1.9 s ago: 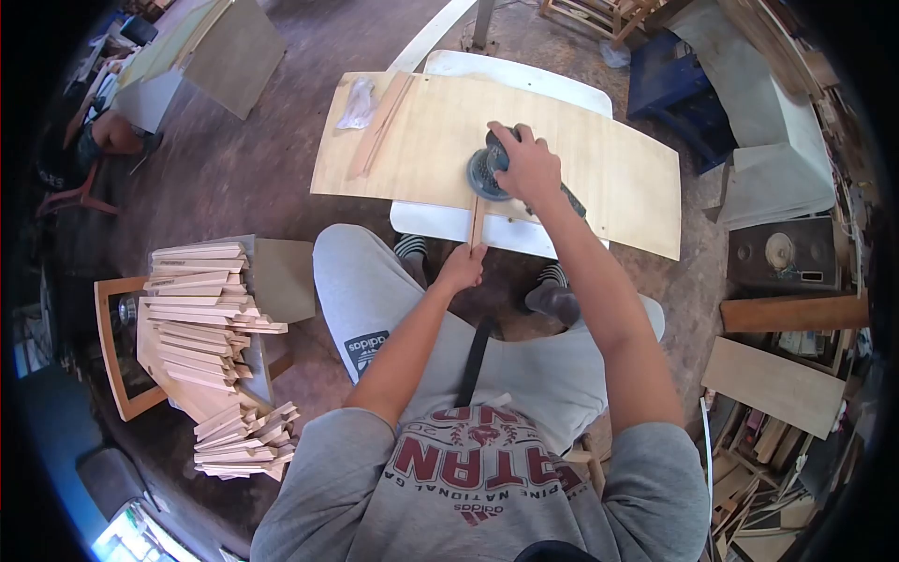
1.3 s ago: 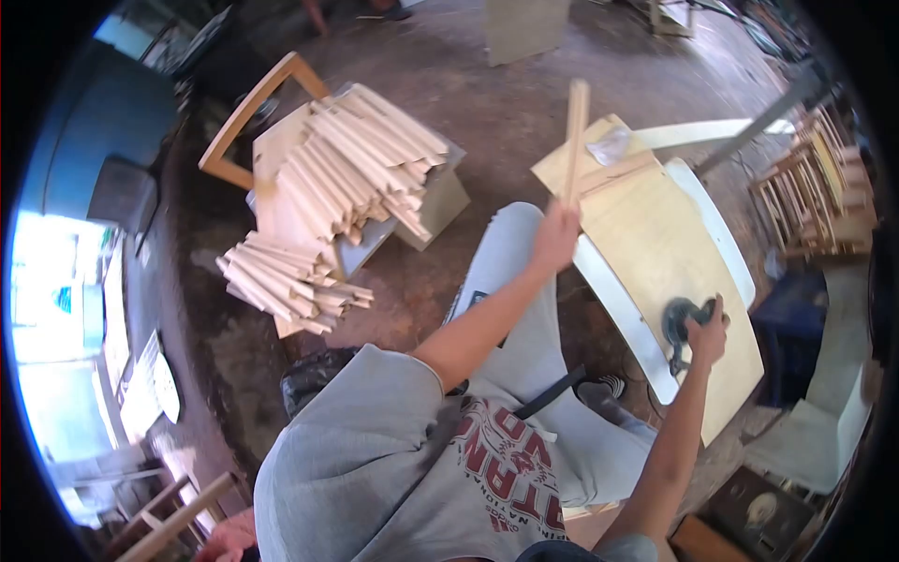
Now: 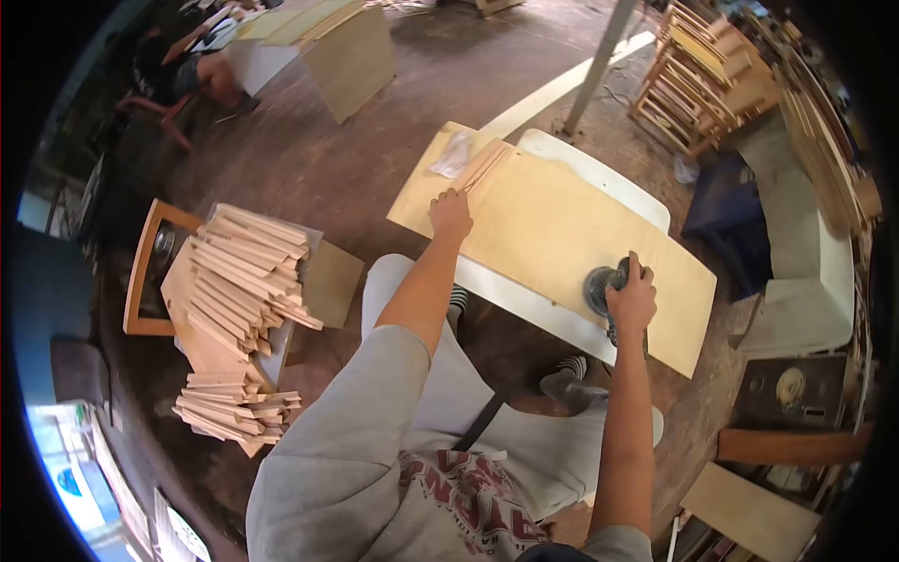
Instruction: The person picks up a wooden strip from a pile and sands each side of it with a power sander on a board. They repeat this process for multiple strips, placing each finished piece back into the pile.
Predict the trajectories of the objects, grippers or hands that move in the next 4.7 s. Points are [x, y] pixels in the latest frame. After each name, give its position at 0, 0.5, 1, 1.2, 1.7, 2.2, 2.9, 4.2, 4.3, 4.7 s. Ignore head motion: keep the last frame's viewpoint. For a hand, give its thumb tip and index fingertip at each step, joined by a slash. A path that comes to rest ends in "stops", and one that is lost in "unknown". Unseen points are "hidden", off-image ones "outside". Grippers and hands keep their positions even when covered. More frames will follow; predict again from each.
dark green orbital power sander: [608, 289] [606, 295] [594, 296] [576, 291] [558, 262] [554, 264] [551, 267] [532, 271] [539, 266] [528, 275]
thin pale wooden strip: [480, 173] [496, 191] [538, 280] [538, 284] [529, 291] [529, 292] [528, 294] [524, 297] stops
left hand: [465, 214]/[461, 198] [491, 234]/[475, 222] [509, 312]/[502, 314] stops
right hand: [616, 289]/[635, 252] [610, 295]/[630, 258] [599, 294]/[617, 256] [584, 293]/[597, 250] [566, 264]/[567, 221] [560, 271]/[559, 226] [558, 275]/[559, 228] [537, 283]/[535, 236] [543, 275]/[544, 229] [533, 285]/[529, 241]

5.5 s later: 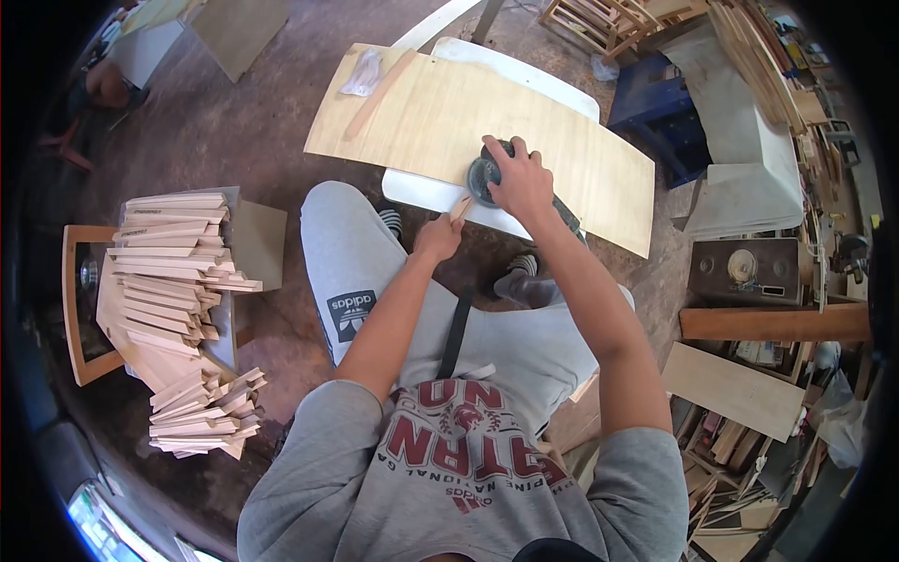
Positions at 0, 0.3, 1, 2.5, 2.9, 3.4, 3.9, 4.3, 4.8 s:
dark green orbital power sander: [492, 177] [483, 173] [488, 190] [486, 172] [481, 172] [506, 160] [576, 169] [589, 184] [556, 180]
left hand: [459, 219]/[447, 224] [460, 220]/[448, 224] [461, 219]/[450, 225] [463, 220]/[452, 228] [462, 220]/[451, 229] [463, 220]/[452, 230] [451, 201]/[438, 206] [472, 161]/[483, 152] [460, 210]/[460, 235]
right hand: [494, 189]/[486, 143] [488, 184]/[477, 140] [496, 201]/[489, 153] [494, 187]/[482, 143] [487, 184]/[473, 145] [509, 166]/[502, 123] [580, 171]/[591, 136] [590, 184]/[604, 152] [563, 186]/[573, 146]

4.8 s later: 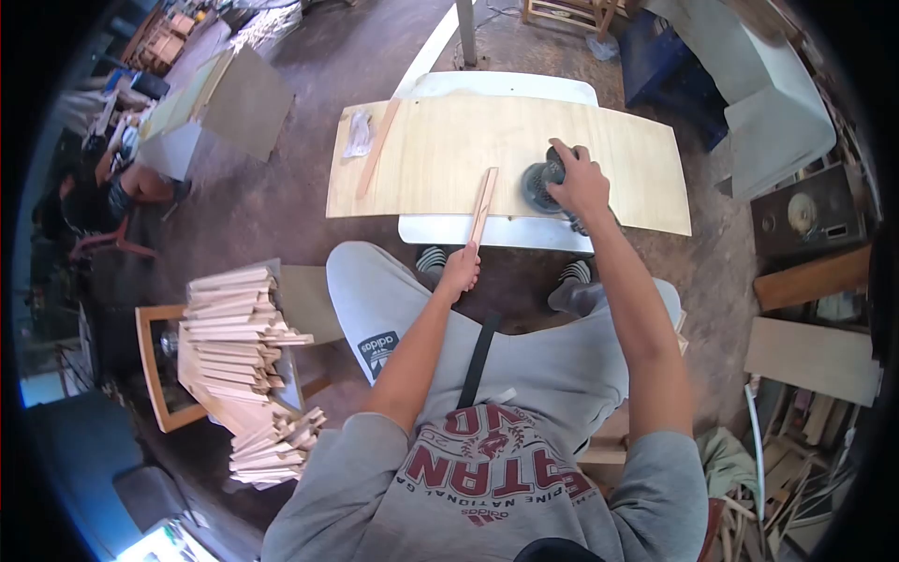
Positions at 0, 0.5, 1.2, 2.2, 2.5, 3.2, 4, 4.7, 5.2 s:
dark green orbital power sander: [548, 183] [480, 180] [478, 175] [492, 200] [490, 191] [499, 161] [481, 179] [482, 184] [499, 208]
right hand: [557, 187]/[553, 142] [493, 186]/[472, 144] [490, 180]/[473, 137] [506, 210]/[497, 162] [504, 198]/[498, 152] [512, 158]/[505, 117] [493, 187]/[479, 143] [493, 192]/[479, 147] [512, 218]/[499, 172]

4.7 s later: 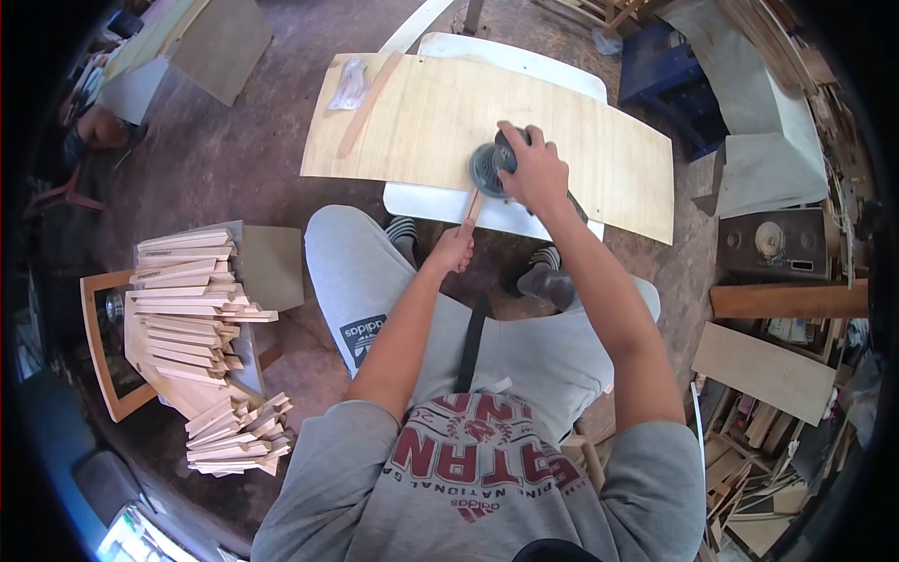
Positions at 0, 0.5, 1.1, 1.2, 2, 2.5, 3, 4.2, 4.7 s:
dark green orbital power sander: [497, 166] [512, 194] [504, 189] [504, 190] [498, 169] [557, 159] [556, 169] [551, 172] [564, 178]
thin pale wooden strip: [475, 202] [479, 192] [477, 192] [475, 194] [476, 204] [461, 180] [162, 354] hidden hidden
thin pale wooden strip: [368, 104] [368, 104] [368, 104] [368, 104] [368, 104] hidden hidden [370, 96] [474, 163]
left hand: [472, 215]/[469, 243] [471, 218]/[468, 245] [473, 217]/[471, 245] [471, 218]/[469, 245] [473, 216]/[469, 244] [455, 211]/[460, 235] [178, 347]/[167, 351] [368, 129]/[346, 122] [454, 199]/[465, 209]
right hand: [507, 176]/[503, 126] [523, 207]/[520, 157] [517, 205]/[512, 155] [515, 205]/[510, 154] [510, 184]/[504, 134] [554, 146]/[572, 113] [564, 158]/[574, 117] [557, 173]/[569, 129] [571, 177]/[581, 136]

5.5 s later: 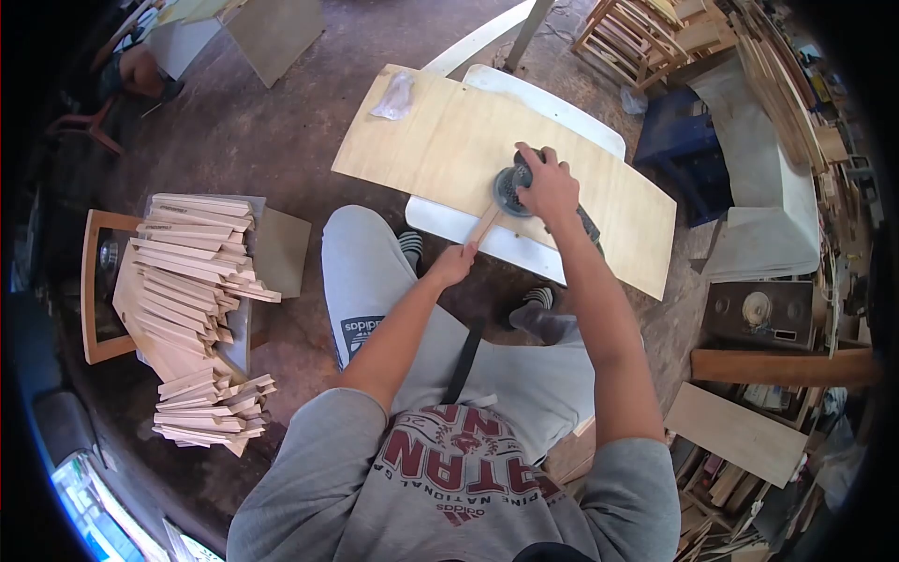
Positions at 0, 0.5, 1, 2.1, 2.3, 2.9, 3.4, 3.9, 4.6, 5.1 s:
dark green orbital power sander: [520, 187] [512, 181] [496, 202] [509, 187] [511, 189] [527, 164] [520, 190] [588, 211] [591, 221] [504, 215]
thin pale wooden strip: [485, 223] [485, 225] [480, 232] [485, 225] [485, 225] [489, 220] [485, 226] [483, 214] [481, 195] [465, 245]
left hand: [477, 241]/[469, 264] [480, 243]/[472, 265] [475, 243]/[471, 262] [478, 241]/[469, 266] [480, 241]/[471, 266] [479, 242]/[470, 266] [478, 243]/[469, 265] [474, 227]/[465, 233] [472, 213]/[469, 218] [470, 245]/[462, 260]
right hand: [526, 192]/[519, 148] [518, 187]/[514, 141] [502, 211]/[497, 163] [509, 191]/[501, 150] [510, 192]/[504, 153] [527, 163]/[522, 126] [520, 190]/[514, 154] [596, 210]/[606, 177] [594, 221]/[608, 186] [507, 224]/[514, 177]

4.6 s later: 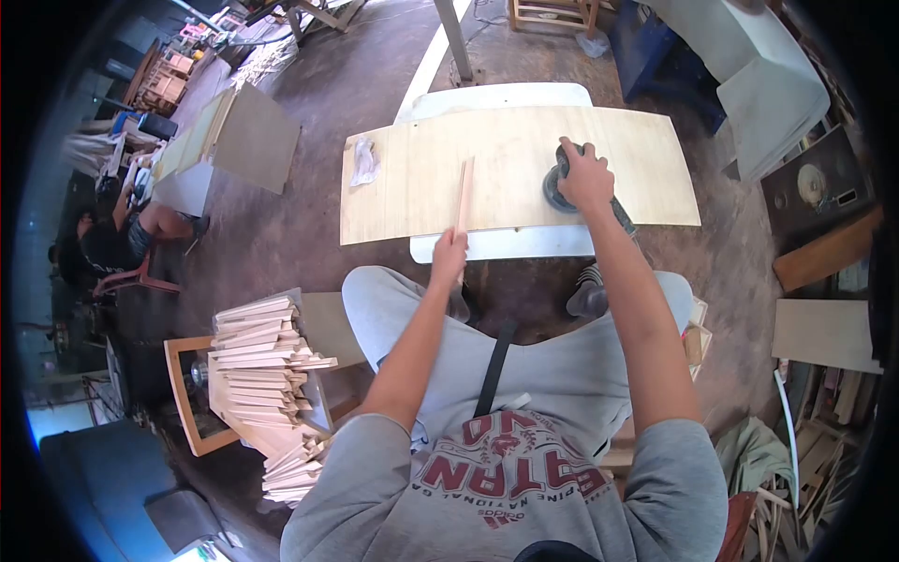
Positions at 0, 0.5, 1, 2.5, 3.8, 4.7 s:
dark green orbital power sander: [566, 183] [472, 221] [463, 190] [550, 197] [546, 185] [551, 179]
thin pale wooden strip: [462, 211] [479, 259] [476, 256] [250, 256] hidden hidden
left hand: [462, 230]/[464, 235] [481, 257]/[483, 274] [482, 256]/[484, 275] [286, 276]/[289, 269] [278, 485]/[276, 483] [287, 473]/[285, 499]
right hand: [569, 181]/[564, 140] [480, 227]/[461, 184] [471, 191]/[451, 151] [553, 191]/[540, 144] [546, 174]/[538, 132] [565, 184]/[565, 133]

